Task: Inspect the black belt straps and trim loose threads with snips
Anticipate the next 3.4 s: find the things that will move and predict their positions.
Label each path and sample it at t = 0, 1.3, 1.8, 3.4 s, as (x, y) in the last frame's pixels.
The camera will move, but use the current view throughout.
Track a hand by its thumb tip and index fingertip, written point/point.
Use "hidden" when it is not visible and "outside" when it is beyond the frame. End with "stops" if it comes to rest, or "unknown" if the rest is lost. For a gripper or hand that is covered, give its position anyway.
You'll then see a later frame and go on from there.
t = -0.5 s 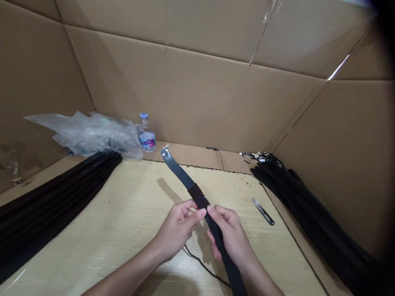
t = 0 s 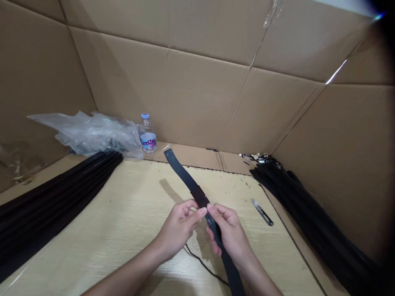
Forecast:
black curved strap with cord wrapping: (212, 224) (207, 225) (212, 229) (222, 218)
long dark cord: (195, 257) (192, 248) (197, 256) hidden
right hand: (209, 206)/(210, 224) (201, 229)/(210, 228) (212, 209)/(212, 227) (222, 197)/(218, 206)

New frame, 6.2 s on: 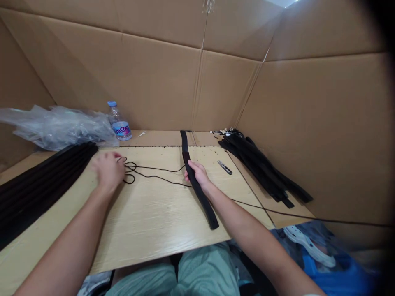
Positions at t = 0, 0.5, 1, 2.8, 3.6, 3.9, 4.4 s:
long dark cord: hidden (120, 168) (124, 170) (124, 171) (115, 171) (111, 170) (116, 169)

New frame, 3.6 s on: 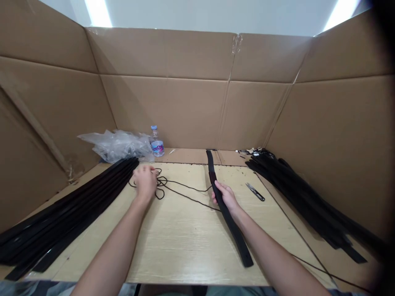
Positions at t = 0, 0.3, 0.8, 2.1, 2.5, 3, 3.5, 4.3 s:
black curved strap with cord wrapping: (220, 200) (220, 200) (221, 201) (205, 193) (202, 194) (204, 196) (205, 194) (200, 194)
right hand: (214, 181)/(215, 190) (214, 181)/(214, 191) (214, 181)/(215, 190) (206, 188)/(204, 187) (197, 196)/(198, 191) (200, 180)/(198, 193) (203, 185)/(202, 187) (200, 189)/(198, 189)

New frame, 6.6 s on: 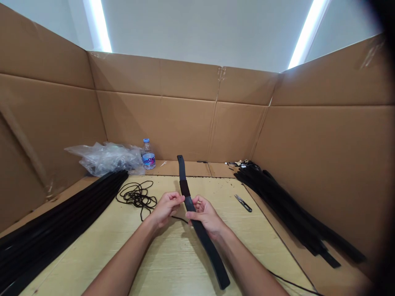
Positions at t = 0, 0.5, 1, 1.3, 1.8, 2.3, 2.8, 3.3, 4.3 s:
right hand: (186, 216)/(191, 206) (187, 207)/(188, 199) (190, 203)/(188, 201) (187, 214)/(192, 206) (187, 210)/(188, 204) (185, 213)/(187, 205) (188, 207)/(188, 200) (187, 208)/(187, 200) (190, 203)/(186, 200)

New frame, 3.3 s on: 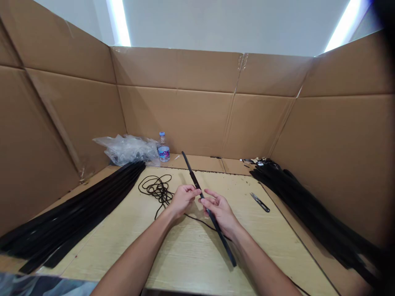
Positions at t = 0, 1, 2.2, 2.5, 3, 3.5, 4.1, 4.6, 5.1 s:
black curved strap with cord wrapping: (206, 206) (204, 199) (206, 203) (206, 199) (206, 196) (205, 199) (204, 198) (205, 200) (206, 195)
right hand: (203, 200)/(202, 193) (205, 195)/(201, 193) (202, 200)/(201, 195) (206, 196)/(206, 193) (204, 198)/(206, 193) (201, 207)/(204, 199) (202, 208)/(201, 197) (205, 199)/(202, 193) (209, 200)/(211, 195)

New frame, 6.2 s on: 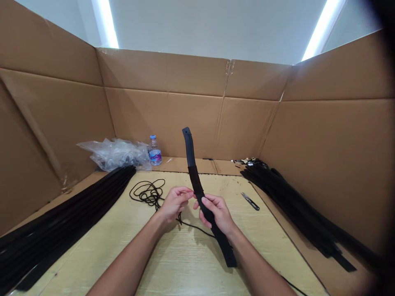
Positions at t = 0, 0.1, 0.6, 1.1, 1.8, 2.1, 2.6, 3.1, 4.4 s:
black curved strap with cord wrapping: (201, 200) (200, 200) (190, 213) (192, 207) (201, 198) (201, 199) (205, 202) (208, 206) (204, 202)
left hand: (195, 193)/(192, 195) (194, 194)/(192, 196) (198, 195)/(193, 196) (196, 195)/(192, 197) (198, 197)/(193, 199) (200, 196)/(198, 199) (201, 193)/(196, 199) (203, 193)/(200, 202) (203, 197)/(197, 200)
right hand: (203, 198)/(197, 207) (202, 200)/(196, 208) (193, 211)/(187, 225) (196, 206)/(191, 220) (196, 202)/(200, 200) (202, 193)/(200, 201) (203, 190)/(201, 205) (204, 189)/(203, 202) (203, 202)/(203, 198)

